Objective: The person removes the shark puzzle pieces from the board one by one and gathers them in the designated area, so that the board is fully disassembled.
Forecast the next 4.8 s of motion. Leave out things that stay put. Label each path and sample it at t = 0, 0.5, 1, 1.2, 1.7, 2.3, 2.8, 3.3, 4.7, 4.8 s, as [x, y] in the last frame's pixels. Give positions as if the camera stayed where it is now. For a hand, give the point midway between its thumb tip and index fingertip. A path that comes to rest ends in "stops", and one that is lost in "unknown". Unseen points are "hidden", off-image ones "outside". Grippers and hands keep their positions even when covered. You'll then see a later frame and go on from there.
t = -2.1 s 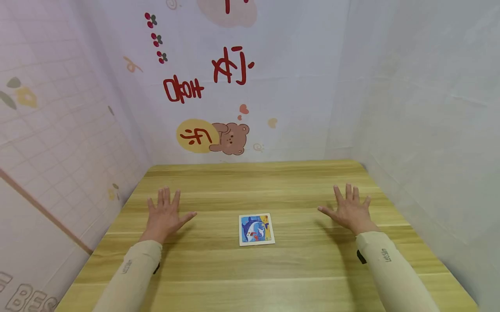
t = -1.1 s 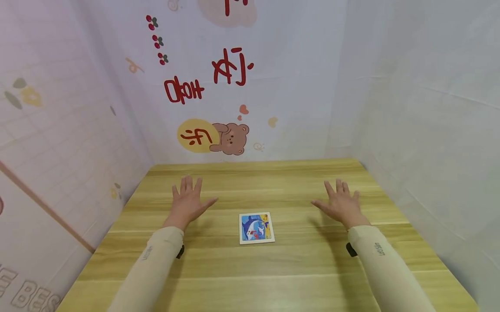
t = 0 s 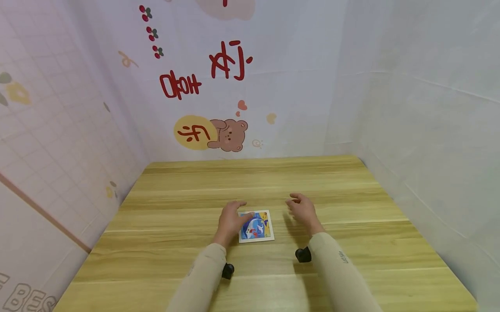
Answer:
left hand: [249, 210] [254, 218] stops
right hand: [289, 199] [268, 211] [264, 218] stops

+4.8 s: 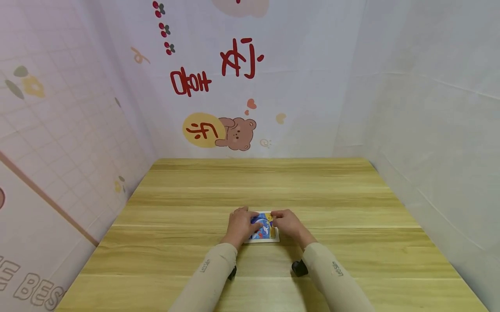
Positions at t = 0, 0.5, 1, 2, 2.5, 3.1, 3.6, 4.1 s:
yellow and blue corner puzzle piece: [270, 217] [270, 217] [269, 216] [270, 216] [271, 213] [292, 209] [289, 209] [288, 207]
left hand: [260, 221] [261, 221] [260, 221] [263, 222] [263, 222] [257, 221] [250, 227] [250, 229]
right hand: [272, 221] [271, 221] [273, 219] [271, 216] [271, 215] [294, 210] stops

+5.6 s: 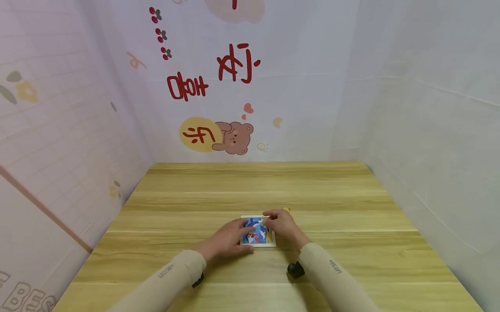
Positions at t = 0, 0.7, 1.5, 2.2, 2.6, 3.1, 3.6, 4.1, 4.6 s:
blue and white edge puzzle piece: [257, 221] [255, 222] [256, 221] [256, 221] [255, 221] [267, 213] [292, 208] [303, 210] [301, 212]
right hand: [263, 221] [259, 226] [259, 223] [259, 222] [259, 222] [271, 214] [297, 207] [307, 211] [305, 213]

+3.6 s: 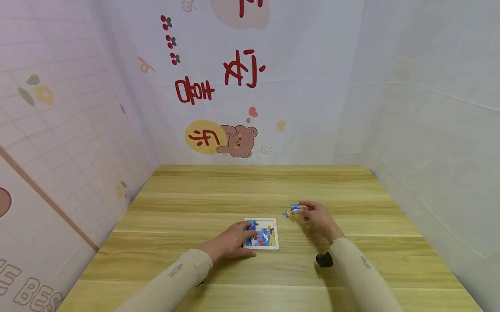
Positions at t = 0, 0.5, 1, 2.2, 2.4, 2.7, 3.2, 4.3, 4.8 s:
blue and white edge puzzle piece: [295, 209] [306, 212] stops
right hand: [300, 208] [311, 213] [309, 215] [285, 216] [273, 217] [264, 220] [259, 223] [256, 225] [255, 225]

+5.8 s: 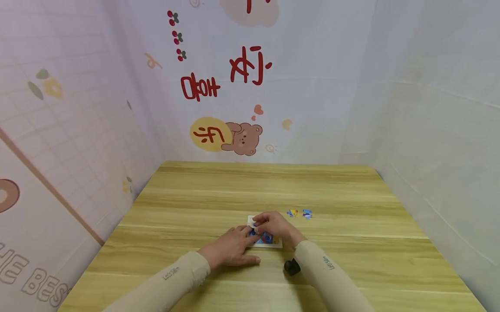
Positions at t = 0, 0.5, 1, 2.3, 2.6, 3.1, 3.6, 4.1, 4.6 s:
blue corner puzzle piece: [254, 226] [253, 224] [261, 218] [325, 215] stops
left hand: [261, 250] [261, 250] [261, 250] [260, 252] [260, 253] [261, 250] [263, 240] [264, 232] [264, 235]
right hand: [254, 226] [255, 224] [266, 217] [330, 214] [335, 214] [334, 214] [290, 214] [279, 224] [275, 228]

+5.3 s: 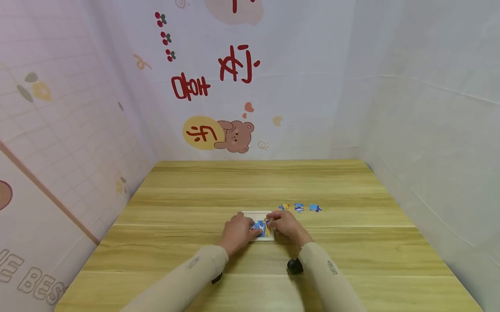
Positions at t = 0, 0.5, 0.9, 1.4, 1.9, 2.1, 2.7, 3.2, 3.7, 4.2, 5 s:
yellow and purple edge puzzle piece: [268, 224] [269, 222] [269, 222] [284, 220] [286, 219] stops
right hand: [267, 224] [267, 223] [268, 223] [286, 219] [289, 220] [289, 219] [288, 219] [263, 223] stops

